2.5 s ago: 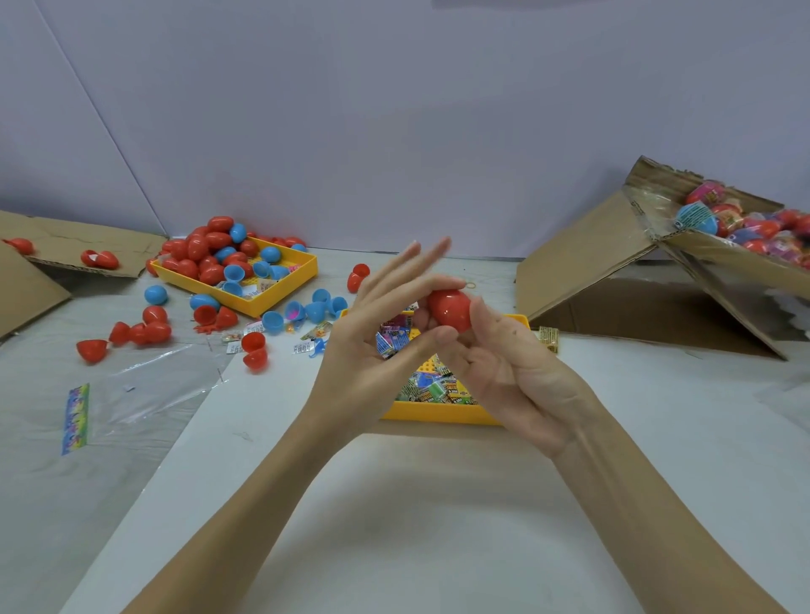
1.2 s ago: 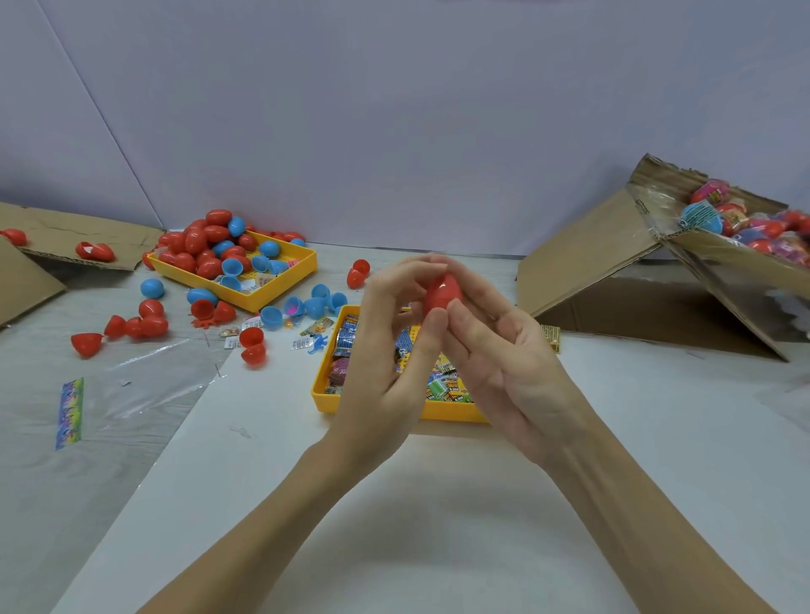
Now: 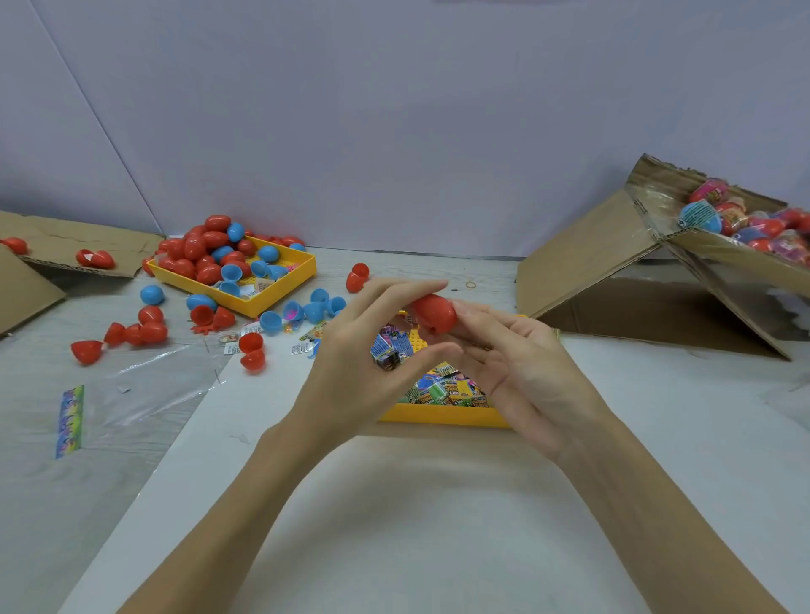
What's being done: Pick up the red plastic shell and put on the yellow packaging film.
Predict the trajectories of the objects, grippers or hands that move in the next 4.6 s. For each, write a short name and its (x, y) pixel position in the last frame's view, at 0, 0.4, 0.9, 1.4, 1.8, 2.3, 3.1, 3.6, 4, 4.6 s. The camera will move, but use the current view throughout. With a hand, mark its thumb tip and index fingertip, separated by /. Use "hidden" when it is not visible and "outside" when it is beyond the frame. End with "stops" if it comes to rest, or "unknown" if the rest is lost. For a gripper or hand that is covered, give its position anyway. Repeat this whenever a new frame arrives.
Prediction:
red plastic egg shell: (434, 311) (425, 312) (426, 317) (433, 319) (430, 316) (436, 318) (440, 331) (449, 336) (452, 342) (444, 341)
left hand: (449, 336)/(437, 283) (428, 328)/(424, 288) (431, 336)/(422, 291) (432, 334)/(429, 289) (442, 338)/(433, 285) (449, 341)/(431, 245) (451, 348)/(449, 296) (442, 336)/(454, 313) (453, 357)/(456, 305) (447, 354)/(453, 303)
right hand: (460, 307)/(432, 301) (450, 316)/(431, 297) (450, 322)/(439, 301) (452, 322)/(443, 305) (437, 327)/(442, 312) (443, 326)/(424, 292) (454, 322)/(416, 319) (459, 310)/(405, 323) (463, 314)/(408, 339) (460, 318)/(404, 338)

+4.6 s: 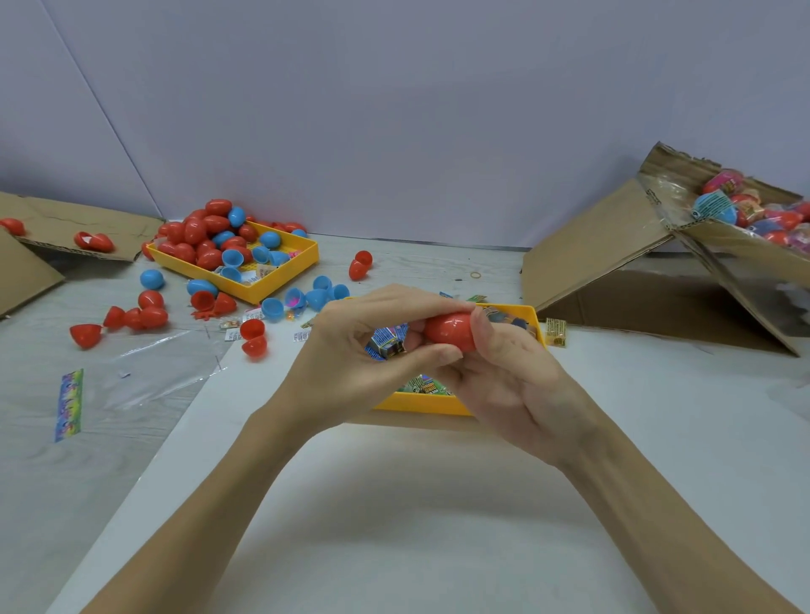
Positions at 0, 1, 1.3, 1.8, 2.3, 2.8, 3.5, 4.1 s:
red plastic egg shell: (452, 330) (456, 307) (455, 317) (398, 296) (391, 307) (410, 317) (400, 326) (396, 331)
yellow packaging film: hidden hidden hidden (450, 350) (446, 350) (457, 349) (450, 326) (461, 332)
left hand: (455, 343)/(462, 291) (445, 327)/(451, 261) (453, 310)/(453, 303) (388, 295)/(398, 282) (409, 289)/(405, 289) (430, 308)/(437, 303) (442, 330)/(434, 317) (447, 358)/(437, 308)
right hand: (469, 306)/(411, 326) (438, 327)/(440, 272) (436, 337)/(448, 285) (482, 320)/(467, 308) (447, 353)/(443, 332) (457, 340)/(456, 342) (457, 317)/(465, 331) (472, 307)/(471, 326)

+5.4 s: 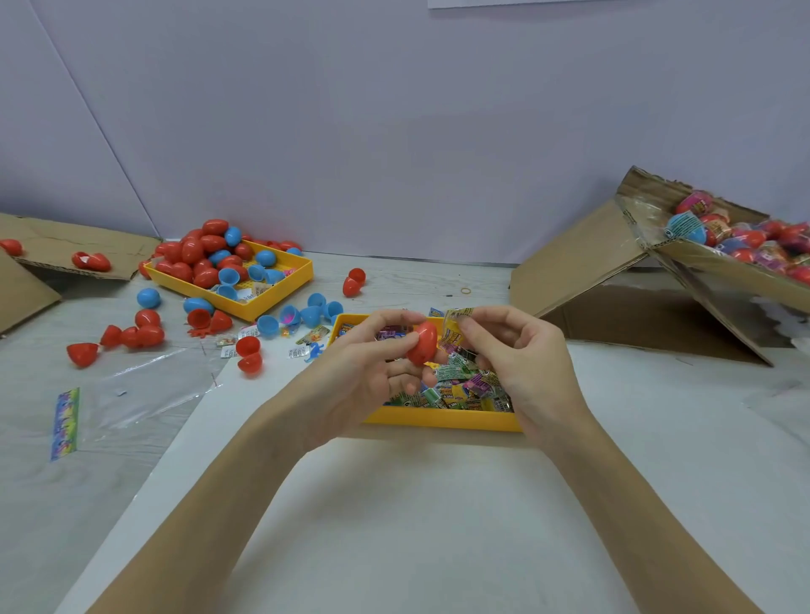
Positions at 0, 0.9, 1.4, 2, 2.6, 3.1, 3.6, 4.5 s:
red plastic egg shell: (423, 342) (428, 329) (426, 326) (426, 328) (429, 328) (425, 329) (422, 335) (439, 337)
yellow packaging film: (454, 328) (457, 329) (453, 326) (441, 319) (443, 313) (439, 320) (428, 332) (438, 340)
left hand: (420, 339)/(432, 327) (430, 340)/(431, 309) (425, 335)/(432, 309) (414, 319)/(433, 300) (416, 315)/(431, 303) (415, 319)/(420, 311) (418, 317)/(423, 316) (422, 329)/(429, 303)
right hand: (463, 322)/(466, 321) (468, 319)/(458, 329) (472, 313)/(460, 329) (445, 326)/(450, 314) (451, 319)/(454, 313) (442, 325)/(445, 316) (439, 327)/(432, 326) (441, 318)/(426, 335)

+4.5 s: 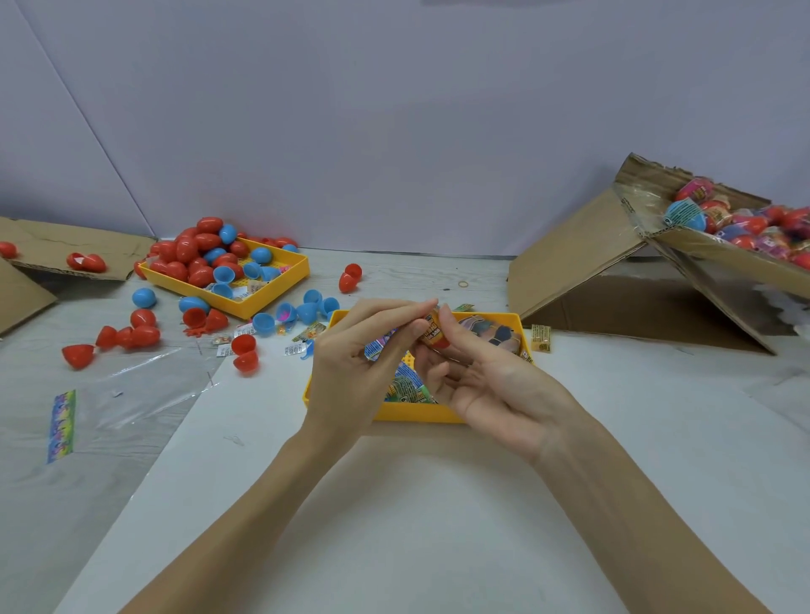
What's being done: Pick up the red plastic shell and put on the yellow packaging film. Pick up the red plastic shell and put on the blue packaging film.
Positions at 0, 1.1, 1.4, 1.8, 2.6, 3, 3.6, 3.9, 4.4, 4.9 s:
red plastic egg shell: (434, 332) (415, 333) (423, 336) (425, 334) hidden hidden (624, 335) (624, 335) (624, 335) (607, 335)
yellow packaging film: (433, 334) (414, 335) (409, 335) hidden hidden hidden (691, 182) stops
red plastic egg shell: hidden hidden hidden hidden hidden hidden (234, 260) (317, 270) (408, 315) (404, 323)
left hand: (415, 324)/(423, 297) (415, 352)/(423, 289) (425, 355)/(426, 291) (431, 367)/(432, 295) (349, 306)/(348, 300) (224, 247)/(216, 246) (232, 269)/(230, 249) (339, 282)/(329, 254) (411, 328)/(407, 294) (410, 331)/(407, 305)
right hand: (435, 312)/(419, 330) (409, 332)/(416, 331) (409, 328)/(424, 332) (414, 326)/(424, 329) (446, 323)/(434, 353) (437, 330)/(430, 359) (442, 324)/(433, 354) (443, 326)/(432, 342) (473, 314)/(452, 295) (603, 341)/(603, 313)

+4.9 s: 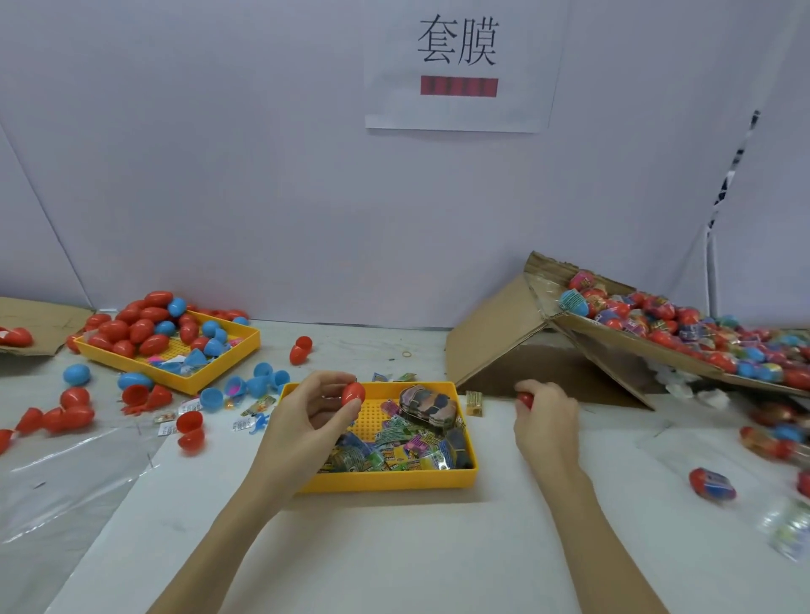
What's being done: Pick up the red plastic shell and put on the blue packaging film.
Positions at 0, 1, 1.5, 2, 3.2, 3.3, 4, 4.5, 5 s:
red plastic egg shell: (525, 399) (570, 286) stops
red plastic egg shell: (353, 395) (360, 394) (349, 397) (328, 380) (324, 408) (319, 410) (320, 416) (355, 404) (353, 398)
blue packaging film: hidden hidden hidden hidden (361, 426) (359, 414) (364, 416) (379, 401) (369, 390)
left hand: (358, 402)/(356, 379) (353, 393)/(355, 377) (358, 393)/(362, 379) (326, 372)/(334, 356) (359, 415)/(349, 406) (362, 410)/(356, 391) (363, 412)/(359, 406) (358, 408)/(350, 381) (362, 408)/(347, 375)
right hand: (523, 404)/(523, 379) (352, 421)/(364, 374) (356, 416)/(363, 382) (338, 445)/(352, 449) (366, 418)/(364, 426) (373, 407)/(369, 418) (358, 420)/(358, 410) (388, 385)/(378, 400) (374, 399)/(370, 383)

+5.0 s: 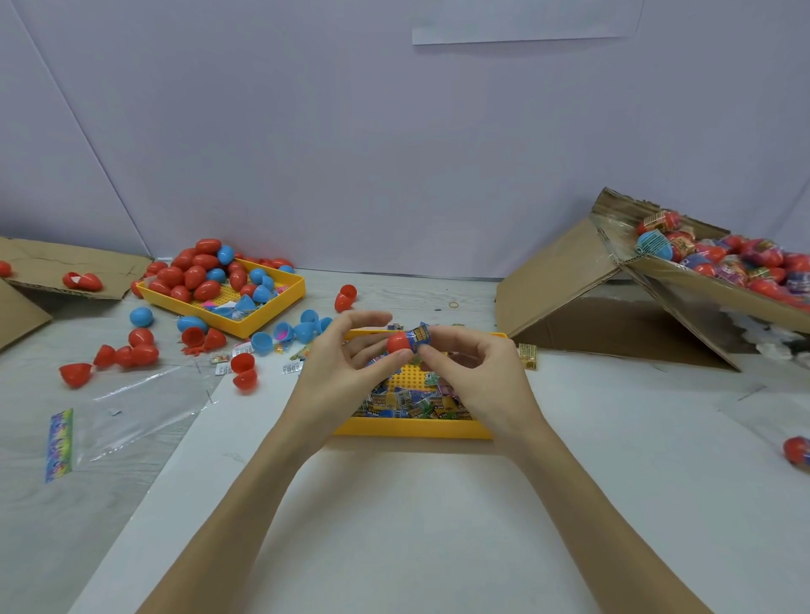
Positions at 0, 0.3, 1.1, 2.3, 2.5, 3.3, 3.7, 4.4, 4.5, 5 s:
left hand: (410, 354)/(395, 321) (403, 345)/(401, 317) (407, 353)/(416, 338) (397, 336)/(398, 318) (395, 335)/(395, 319) (406, 343)/(403, 322) (406, 343)/(403, 316) (418, 344)/(415, 305) (416, 342)/(416, 306) (408, 335)/(413, 311)
right hand: (422, 347)/(419, 330) (429, 334)/(427, 322) (419, 356)/(417, 350) (437, 338)/(423, 343) (436, 338)/(423, 346) (429, 335)/(427, 327) (422, 340)/(423, 333) (418, 327)/(396, 341) stops

